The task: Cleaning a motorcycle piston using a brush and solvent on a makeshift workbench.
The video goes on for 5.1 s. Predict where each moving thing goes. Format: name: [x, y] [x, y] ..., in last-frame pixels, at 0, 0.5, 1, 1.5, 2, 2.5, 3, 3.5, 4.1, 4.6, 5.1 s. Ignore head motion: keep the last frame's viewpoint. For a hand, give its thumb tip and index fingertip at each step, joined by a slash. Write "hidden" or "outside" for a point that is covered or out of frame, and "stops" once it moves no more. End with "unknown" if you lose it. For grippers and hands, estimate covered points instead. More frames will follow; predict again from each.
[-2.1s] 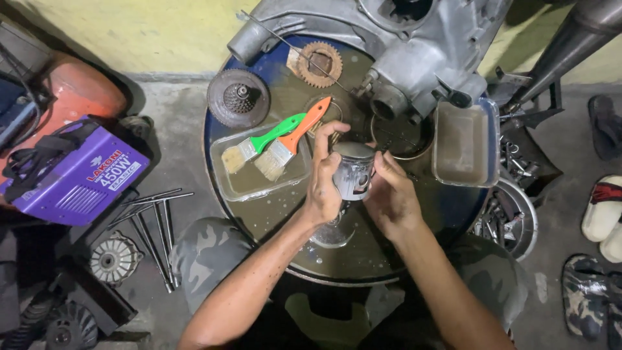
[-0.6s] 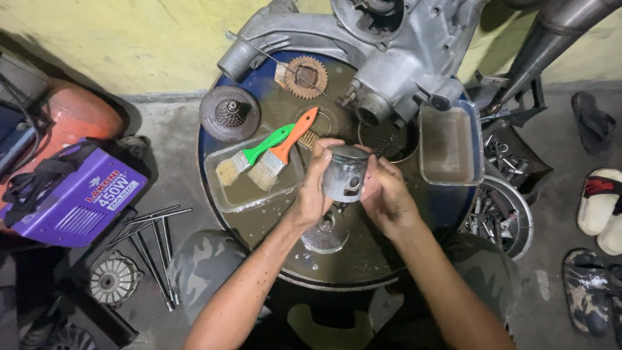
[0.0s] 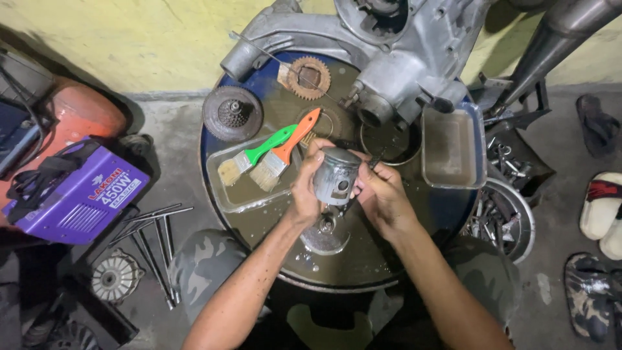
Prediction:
grey metal piston: [336, 176] [334, 177] [344, 178] [347, 182] [339, 169] [314, 155] [311, 154] [321, 162] stops
small black scrubbing brush: [367, 173] [364, 173] [372, 164] [377, 171] [397, 161] [389, 210] [383, 249] [382, 246] [387, 213] [360, 186] [388, 160]
left hand: [319, 160]/[337, 146] [319, 160]/[335, 148] [334, 170]/[336, 150] [337, 176]/[334, 150] [364, 182]/[363, 149] [309, 139]/[325, 136] [296, 135]/[312, 127] [308, 142]/[328, 135] [297, 121]/[321, 135] [306, 125]/[330, 137] [310, 131]/[325, 142]
right hand: [359, 161]/[347, 152] [356, 160]/[344, 158] [365, 164]/[366, 183] [369, 180]/[352, 148] [372, 159]/[369, 151] [373, 178]/[349, 164] [378, 234]/[373, 215] [384, 251]/[384, 240] [390, 219]/[393, 211] [361, 193]/[365, 197] [396, 155]/[388, 168]

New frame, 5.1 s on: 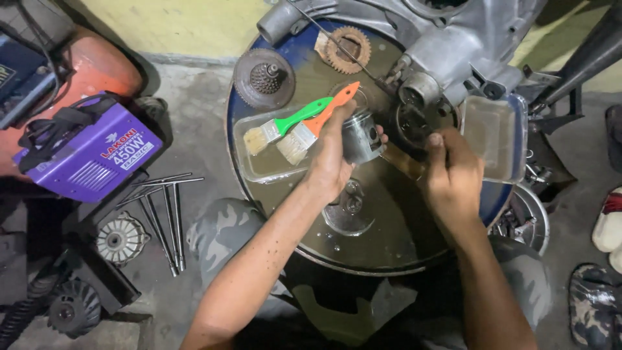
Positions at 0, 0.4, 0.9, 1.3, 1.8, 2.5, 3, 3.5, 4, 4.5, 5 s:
grey metal piston: [360, 137] [368, 151] [361, 151] [361, 154] [359, 153] stops
small black scrubbing brush: [428, 142] [415, 157] [424, 165] [416, 174] [419, 171] [421, 163] [415, 167] [412, 171] [403, 185] [411, 178] [423, 169]
left hand: [348, 103]/[361, 117] [361, 115]/[363, 120] [357, 118]/[370, 131] [357, 121]/[372, 129] [351, 120]/[367, 128] [347, 118]/[365, 125] [348, 122]/[364, 128] [348, 119]/[367, 129] [347, 120]/[367, 129] [350, 124]/[367, 132] [345, 125]/[361, 133]
right hand: [439, 137]/[425, 150] [405, 146]/[410, 165] [400, 163]/[413, 171] [389, 169]/[405, 180] [389, 165]/[404, 180] [400, 157]/[417, 176] [389, 164]/[407, 180] [384, 168]/[404, 185] [369, 180]/[393, 195] [383, 176]/[403, 193] [395, 167]/[414, 182]

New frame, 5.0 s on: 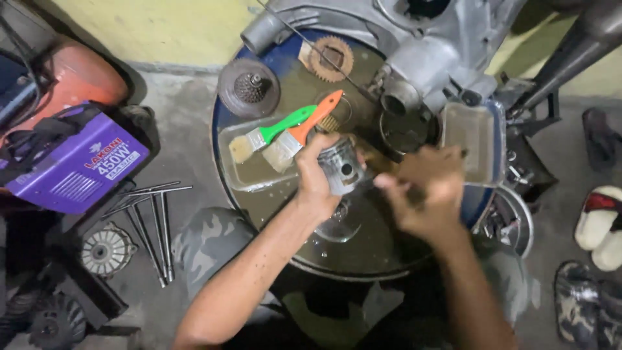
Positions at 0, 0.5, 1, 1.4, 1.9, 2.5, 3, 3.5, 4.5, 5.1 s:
grey metal piston: [342, 165] [339, 164] [330, 152] [329, 135] [339, 125] [347, 155] [347, 161] stops
small black scrubbing brush: [404, 178] [404, 172] [404, 163] [381, 178] [365, 173] [408, 164] [402, 164] [404, 160] [409, 167] [384, 184]
left hand: [330, 135]/[346, 142] [330, 133]/[344, 139] [323, 127]/[338, 131] [307, 111]/[334, 113] [345, 118]/[333, 95] [331, 122]/[356, 126] [334, 126]/[354, 129] [337, 129]/[355, 127] [341, 133]/[359, 136] [335, 131]/[365, 143]
right hand: [378, 175]/[397, 190] [381, 173]/[394, 184] [394, 162]/[399, 163] [361, 179]/[361, 174] [366, 190]/[357, 184] [387, 162]/[386, 164] [388, 165]/[382, 171] [387, 159]/[384, 172] [395, 162]/[388, 173] [365, 196]/[356, 199]

